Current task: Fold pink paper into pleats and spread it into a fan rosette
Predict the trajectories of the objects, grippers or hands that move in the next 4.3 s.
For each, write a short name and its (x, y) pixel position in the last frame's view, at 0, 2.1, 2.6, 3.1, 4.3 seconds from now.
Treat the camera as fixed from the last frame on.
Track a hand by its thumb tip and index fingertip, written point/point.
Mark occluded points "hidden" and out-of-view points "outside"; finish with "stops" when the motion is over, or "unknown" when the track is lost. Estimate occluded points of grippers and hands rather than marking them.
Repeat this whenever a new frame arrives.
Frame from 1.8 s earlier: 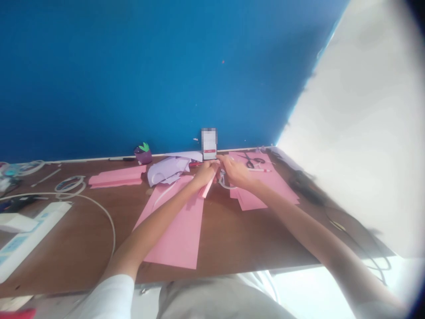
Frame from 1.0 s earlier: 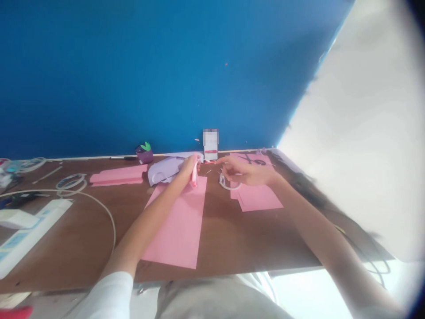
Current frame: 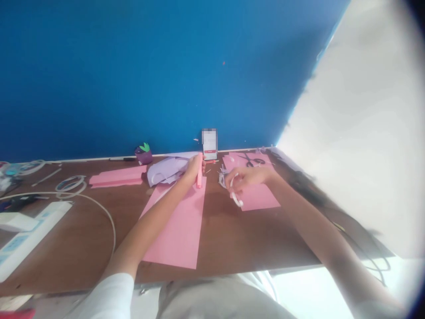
pleated pink paper fan: (200, 172) (206, 166) (203, 165) (203, 164) (209, 166)
left hand: (205, 157)/(206, 158) (207, 151)/(204, 153) (198, 148)/(201, 151) (201, 147)/(203, 151) (209, 151)/(211, 154)
right hand: (233, 188)/(232, 189) (217, 173)/(215, 173) (216, 174)/(210, 170) (213, 179)/(209, 171) (223, 160)/(220, 164)

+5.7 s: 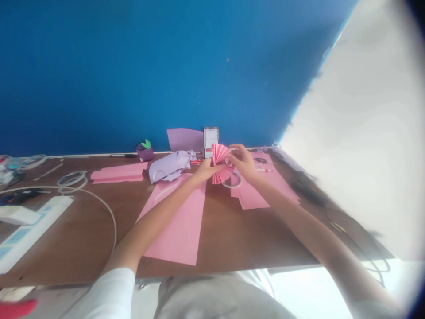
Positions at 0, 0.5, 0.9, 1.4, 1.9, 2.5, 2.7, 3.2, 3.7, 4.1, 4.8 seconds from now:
pleated pink paper fan: (220, 164) (219, 162) (218, 160) (216, 159) (217, 160) (218, 161) (217, 161) (215, 160) (216, 157) (220, 154) (218, 159)
left hand: (226, 166)/(225, 160) (225, 162)/(223, 159) (223, 161)/(221, 159) (220, 159)/(219, 157) (221, 160)/(221, 157) (222, 162)/(222, 157) (222, 163)/(221, 157) (222, 164)/(220, 159) (216, 155)/(216, 153) (213, 152)/(211, 150) (220, 158)/(222, 158)
right hand: (228, 154)/(229, 149) (230, 156)/(231, 150) (232, 157)/(230, 153) (231, 158)/(232, 154) (231, 161)/(225, 158) (231, 160)/(225, 157) (230, 162)/(224, 158) (229, 159)/(223, 158) (233, 154)/(229, 154) (235, 152)/(232, 153) (230, 156)/(225, 157)

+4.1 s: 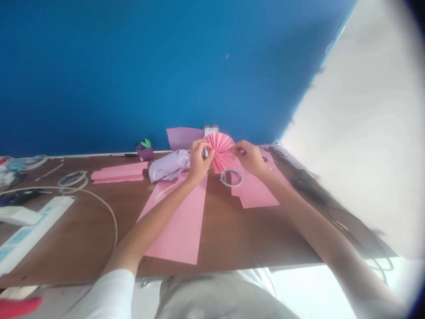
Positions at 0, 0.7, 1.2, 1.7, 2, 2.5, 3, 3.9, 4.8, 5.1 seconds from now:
pleated pink paper fan: (220, 152) (218, 157) (218, 157) (218, 160) (218, 161) (221, 167) (218, 159) stops
left hand: (213, 151)/(210, 148) (220, 157)/(222, 157) (213, 159)/(214, 161) (216, 162)/(216, 163) (216, 163)/(216, 164) (216, 165)/(215, 166) (217, 156)/(219, 156) (220, 159)/(219, 157) stops
right hand: (235, 151)/(232, 152) (230, 155)/(225, 156) (228, 158)/(224, 159) (229, 160)/(222, 161) (228, 161)/(223, 162) (226, 165)/(225, 166) (229, 157)/(228, 157) (226, 160)/(223, 162) (223, 163)/(223, 164) (224, 163)/(223, 164)

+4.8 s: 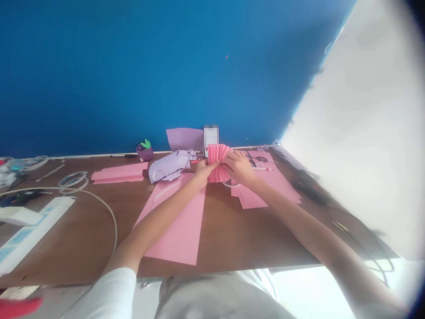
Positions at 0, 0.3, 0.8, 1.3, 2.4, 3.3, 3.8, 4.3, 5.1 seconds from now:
left hand: (220, 161)/(218, 159) (222, 161)/(219, 159) (220, 160)/(217, 158) (222, 160)/(218, 160) (217, 158)/(215, 156) (222, 164)/(217, 158) (228, 169)/(223, 161) (223, 162)/(222, 160) (224, 164)/(223, 163)
right hand: (223, 164)/(222, 165) (224, 164)/(223, 165) (224, 163)/(223, 164) (224, 164)/(224, 167) (229, 164)/(227, 165) (236, 159)/(233, 163) (228, 166)/(228, 167) stops

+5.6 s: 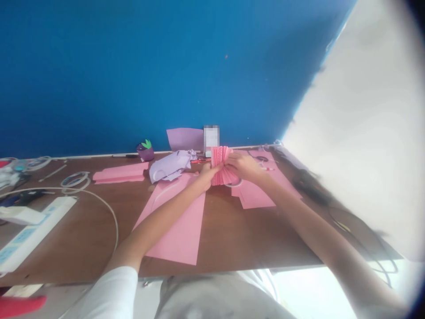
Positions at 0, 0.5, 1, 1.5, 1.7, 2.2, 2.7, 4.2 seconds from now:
left hand: (225, 164)/(224, 162) (224, 161)/(224, 160) (223, 161)/(221, 158) (221, 161)/(218, 158) (219, 159)/(215, 157) (218, 160)/(216, 157) (217, 161)/(214, 159) (216, 163)/(219, 162)
right hand: (228, 164)/(227, 168) (228, 165)/(226, 168) (230, 164)/(230, 167) (232, 160)/(230, 163) (233, 158)/(233, 161) (235, 158)/(234, 161) (238, 155)/(234, 152) (238, 159)/(237, 154)

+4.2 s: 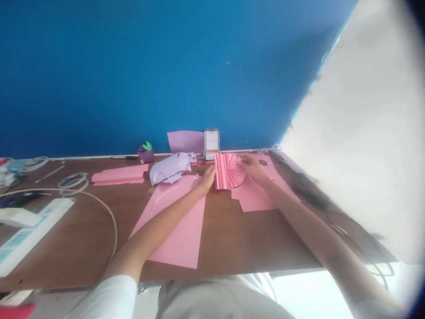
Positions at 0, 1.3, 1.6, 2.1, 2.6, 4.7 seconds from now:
pleated pink paper fan: (228, 171) (229, 163) (227, 159) (226, 156) (227, 164) (230, 153)
left hand: (217, 165)/(220, 165) (224, 161)/(226, 166) (224, 159)/(225, 156) (221, 156)/(217, 156) (223, 161)/(217, 142) (219, 158)/(213, 144)
right hand: (239, 162)/(237, 157) (229, 161)/(231, 143) (228, 160)/(231, 144) (227, 160)/(230, 145) (227, 164)/(225, 147) (235, 154)/(236, 148)

